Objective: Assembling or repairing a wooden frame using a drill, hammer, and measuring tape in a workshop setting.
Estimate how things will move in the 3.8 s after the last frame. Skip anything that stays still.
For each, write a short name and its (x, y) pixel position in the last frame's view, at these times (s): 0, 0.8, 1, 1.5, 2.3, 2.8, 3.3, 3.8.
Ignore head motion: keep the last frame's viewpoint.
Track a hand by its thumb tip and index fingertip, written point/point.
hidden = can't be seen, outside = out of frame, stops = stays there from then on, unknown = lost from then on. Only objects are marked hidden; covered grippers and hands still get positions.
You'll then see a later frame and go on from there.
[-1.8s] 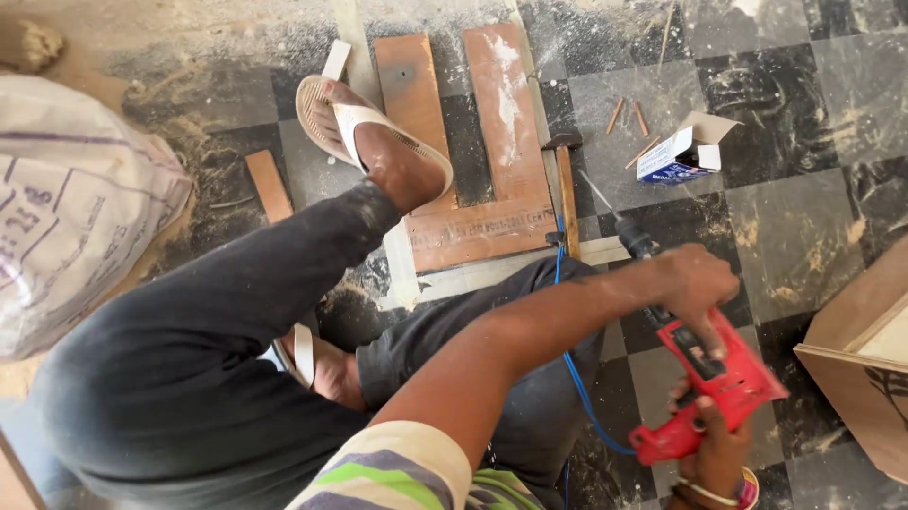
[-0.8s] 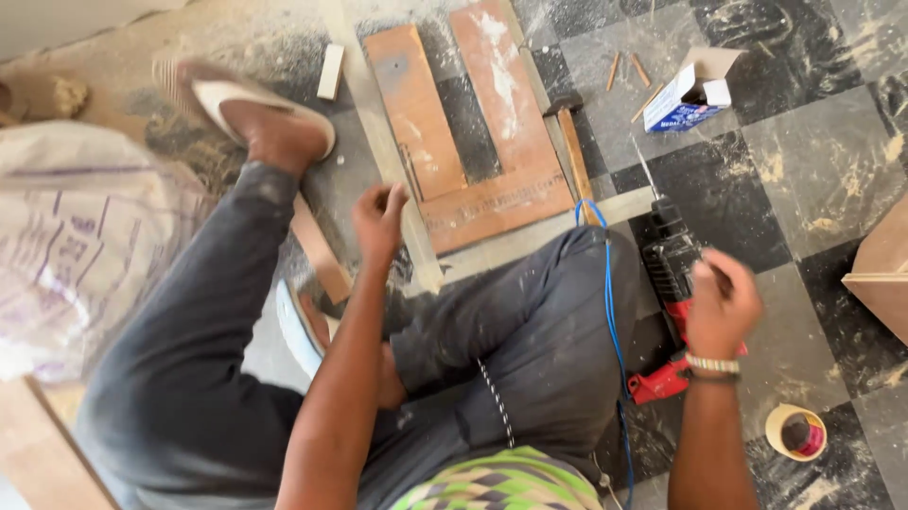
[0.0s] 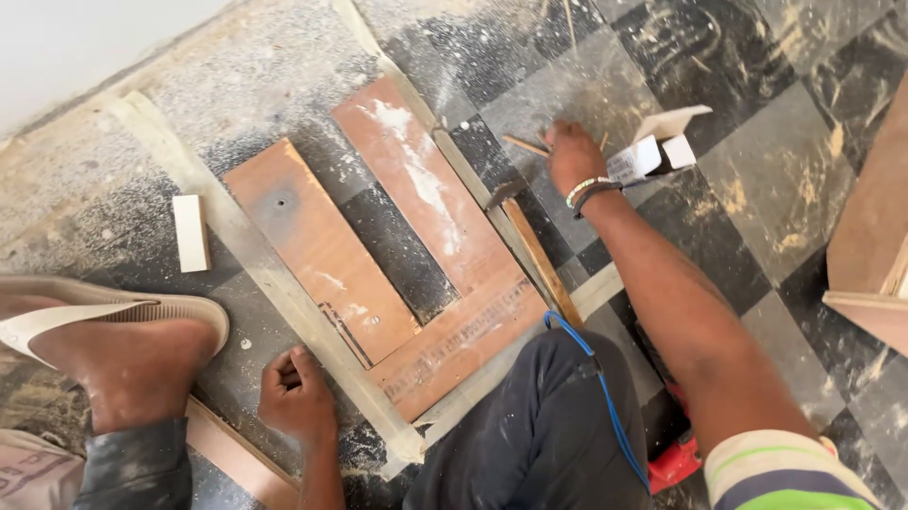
wooden-handled hammer: (535, 252) (535, 252) (535, 252) (535, 252) (457, 224) (385, 247) (361, 251) (354, 259)
short wooden dowel: (526, 146) (480, 330) (465, 308) (530, 259) (274, 212) (284, 203) (290, 203) hidden
left hand: (299, 349)/(297, 352) (359, 281)/(313, 239) (325, 250)/(271, 209) (416, 368)/(420, 358) (280, 223)/(278, 213) (291, 210)/(288, 205) (296, 211)/(289, 205) (299, 213)/(290, 207)
right hand: (561, 143)/(559, 130) (500, 337)/(497, 321) (487, 325)/(484, 307) (523, 274)/(523, 255) (480, 242)/(471, 247) (422, 290)/(405, 274) (397, 289)/(392, 261) (392, 285)/(387, 255)

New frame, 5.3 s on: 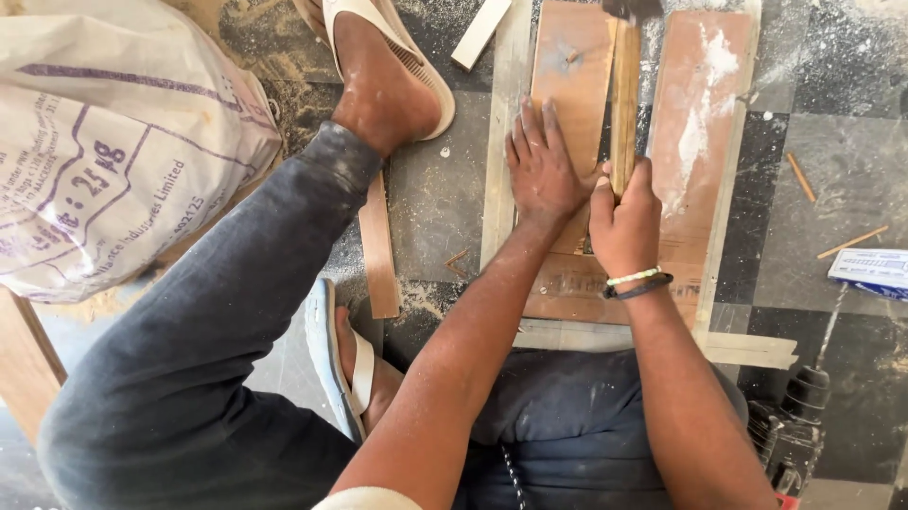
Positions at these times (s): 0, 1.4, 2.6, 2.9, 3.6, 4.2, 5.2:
wooden-handled hammer: (624, 120) (603, 133) (683, 58) (615, 108) (609, 121) (852, 153) (821, 131)
short wooden dowel: (802, 177) (802, 177) (802, 177) (802, 177) (802, 177) (788, 183) (557, 18)
left hand: (603, 167)/(539, 101) (605, 175)/(542, 104) (603, 173)/(535, 112) (602, 170)/(536, 113) (605, 176)/(542, 116) (734, 179)/(749, 158) (551, 31)/(553, 18)
right hand: (599, 179)/(604, 170) (606, 184)/(618, 182) (644, 127)/(654, 131) (610, 164)/(620, 178) (608, 172)/(621, 185) (808, 181)/(766, 182) (800, 162)/(755, 167)

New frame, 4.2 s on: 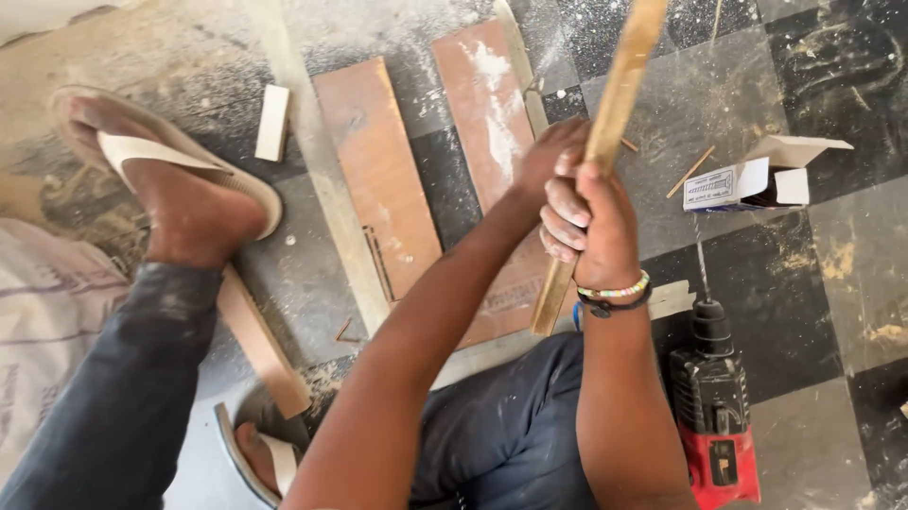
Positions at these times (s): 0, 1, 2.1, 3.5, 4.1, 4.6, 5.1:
wooden-handled hammer: (607, 127) (597, 109) (445, 157) (476, 147) (429, 158) (527, 140) (529, 145)
short wooden dowel: (626, 143) (348, 90) (364, 100) (356, 99) (359, 102) (347, 118) (322, 143)
left hand: (590, 152)/(597, 128) (368, 93)/(366, 81) (379, 104)/(376, 86) (375, 102)/(374, 89) (373, 104)/(375, 89) (361, 111)/(369, 103) (346, 144)/(337, 123)
right hand: (584, 165)/(560, 173) (589, 141)/(561, 157) (448, 205)/(449, 192) (465, 204)/(459, 192) (444, 201)/(451, 184) (498, 202)/(496, 183) (503, 192)/(501, 176)

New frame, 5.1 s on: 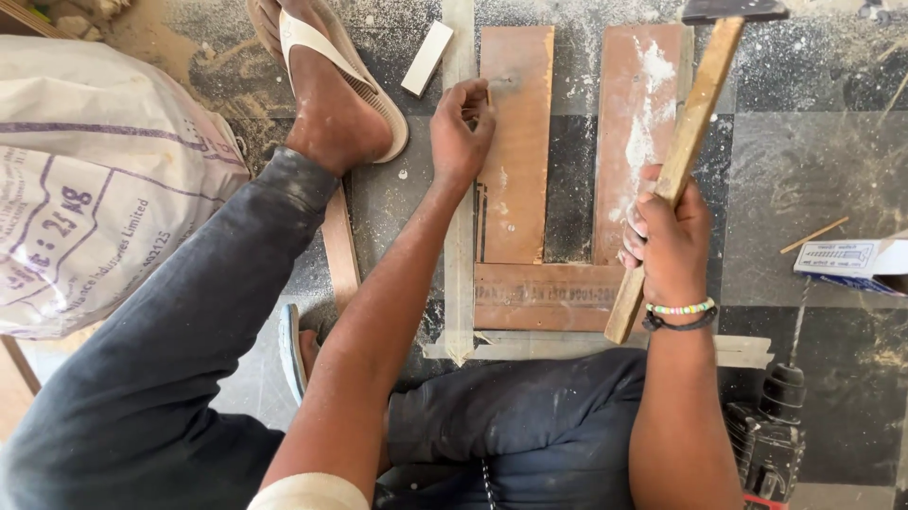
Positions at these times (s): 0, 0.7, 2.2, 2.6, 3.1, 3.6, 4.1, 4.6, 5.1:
wooden-handled hammer: (681, 156) (717, 189) (714, 221) (714, 221) (714, 221) (714, 221) (706, 192) (725, 187) (621, 170)
short wooden dowel: (482, 96) (492, 240) (492, 240) (492, 240) (492, 240) (492, 240) hidden hidden hidden
blue and white cardboard nail box: (853, 264) (853, 264) (897, 278) (889, 283) outside (877, 282) stops
steel nail: hidden hidden hidden hidden hidden (600, 228) (545, 63) stops
left hand: (481, 108)/(481, 85) (426, 233)/(415, 211) (470, 288)/(448, 243) (470, 290)/(448, 248) (477, 287)/(456, 249) (580, 250)/(578, 228) (542, 80)/(545, 69) stops
right hand: (643, 194)/(644, 178) (678, 205)/(682, 189) outside (903, 274)/outside outside (620, 233)/(622, 204) (682, 210)/(723, 191) (704, 202)/(704, 201) (611, 215)/(614, 194)

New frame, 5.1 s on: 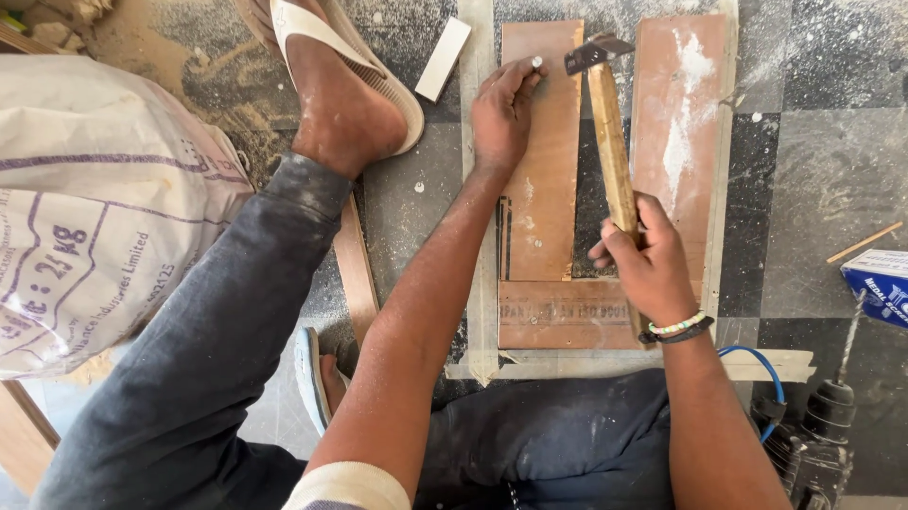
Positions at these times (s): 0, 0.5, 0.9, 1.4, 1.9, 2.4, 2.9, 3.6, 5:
wooden-handled hammer: (616, 177) (606, 176) (603, 170) (630, 141) (738, 127) (640, 168) (592, 196) (807, 120) (834, 169)
right hand: (606, 228)/(609, 204) (598, 232)/(608, 204) (590, 229)/(599, 197) (596, 226)/(615, 181) (616, 215)/(630, 188) (616, 238)/(618, 216) (589, 243)/(581, 247) (634, 233)/(625, 228) (658, 238)/(639, 236)

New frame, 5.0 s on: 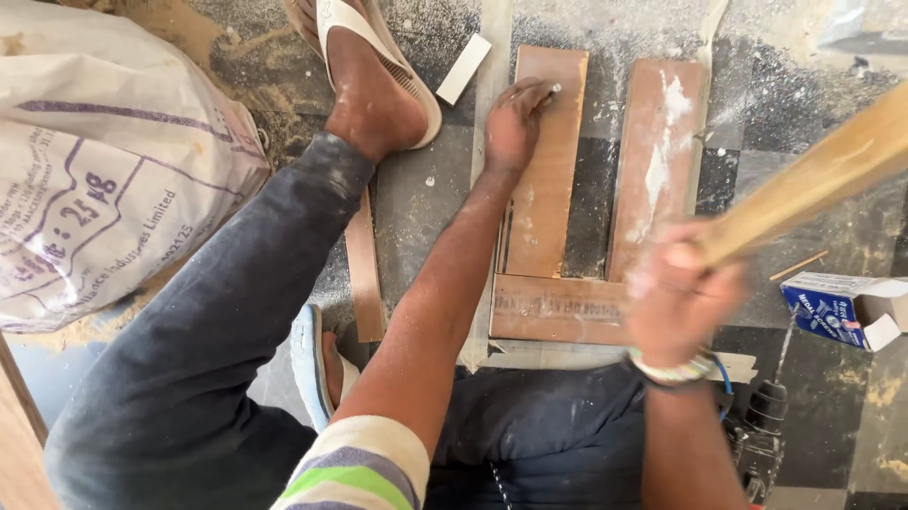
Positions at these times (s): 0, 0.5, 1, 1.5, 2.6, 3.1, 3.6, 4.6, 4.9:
wooden-handled hammer: (809, 177) (757, 190) (578, 207) (599, 183) (608, 175) (612, 184) (632, 169) (601, 143) (845, 269)
steel nail: (555, 88) (556, 90) (552, 101) (547, 114) stops
left hand: (546, 97)/(549, 84) (546, 97)/(549, 85) (552, 132)/(537, 90) (556, 186)/(521, 134) (556, 197)/(518, 138) (557, 195)/(517, 140) (555, 186)/(516, 132) (524, 177)/(500, 133) (518, 170)/(492, 128)
right hand: (664, 228)/(646, 226) (644, 234)/(633, 235) (575, 245)/(573, 257) (612, 228)/(610, 234) (602, 211)/(603, 225) (593, 215)/(596, 237) (603, 206)/(612, 225) (589, 201)/(593, 203) (712, 250)/(693, 256)

